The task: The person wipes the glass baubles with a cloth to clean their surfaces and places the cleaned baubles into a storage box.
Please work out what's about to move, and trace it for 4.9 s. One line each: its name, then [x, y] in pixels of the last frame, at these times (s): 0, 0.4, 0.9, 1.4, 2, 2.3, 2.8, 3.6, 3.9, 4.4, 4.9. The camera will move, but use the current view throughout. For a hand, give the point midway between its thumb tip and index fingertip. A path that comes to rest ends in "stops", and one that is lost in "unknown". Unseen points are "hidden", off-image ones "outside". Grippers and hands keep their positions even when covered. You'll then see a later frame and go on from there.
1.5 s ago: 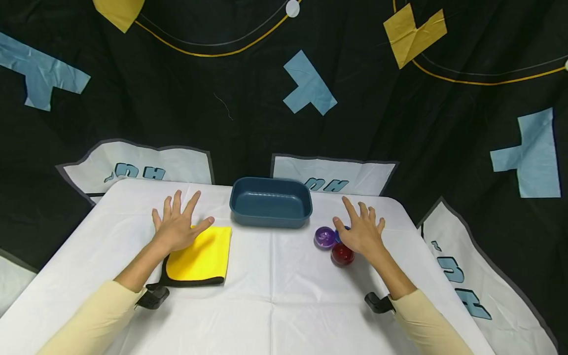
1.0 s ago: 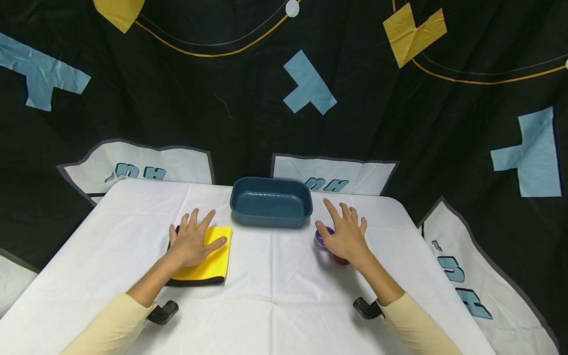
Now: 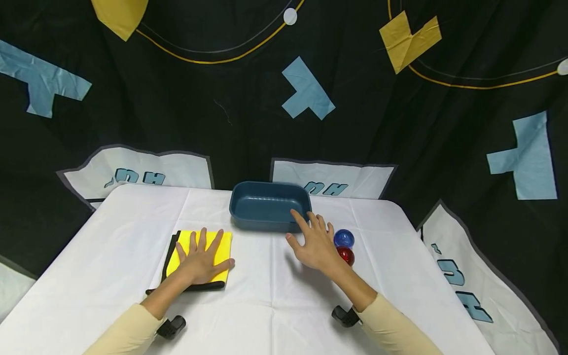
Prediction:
yellow cloth with black trim: [201, 260] [200, 260] [198, 256] [201, 253] [210, 248] [210, 244] [215, 242] [223, 235] [227, 234] [228, 230] [240, 232]
blue glass bauble: [343, 240] [343, 240] [343, 240] [343, 240] [343, 240] [343, 240] [343, 240] [345, 239] [345, 239] [346, 237] [339, 224]
left hand: [228, 247] [225, 246] [221, 242] [218, 233] [216, 223] [214, 220] [217, 214] [226, 206] [230, 203] [229, 198] [240, 200]
right hand: [291, 222] [288, 222] [289, 225] [312, 214] [338, 214] [341, 219] [344, 228] [342, 234] [343, 235] [345, 231] [337, 217]

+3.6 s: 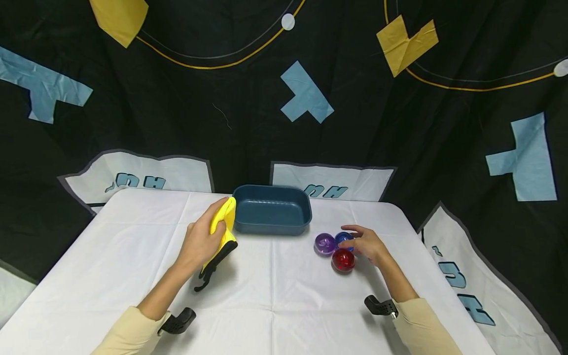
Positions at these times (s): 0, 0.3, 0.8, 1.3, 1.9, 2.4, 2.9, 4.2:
yellow cloth with black trim: [223, 239] [226, 237] [228, 233] [239, 235] [257, 233] [261, 236] [264, 242] [266, 250]
blue glass bauble: [344, 242] [344, 242] [346, 239] [338, 226] [296, 226] [281, 226] [277, 227] [277, 231]
left hand: [226, 209] [229, 206] [228, 202] [240, 203] [258, 202] [261, 204] [263, 208] [265, 215]
right hand: [342, 237] [343, 238] [345, 234] [337, 219] [295, 220] [282, 220] [277, 220] [278, 226]

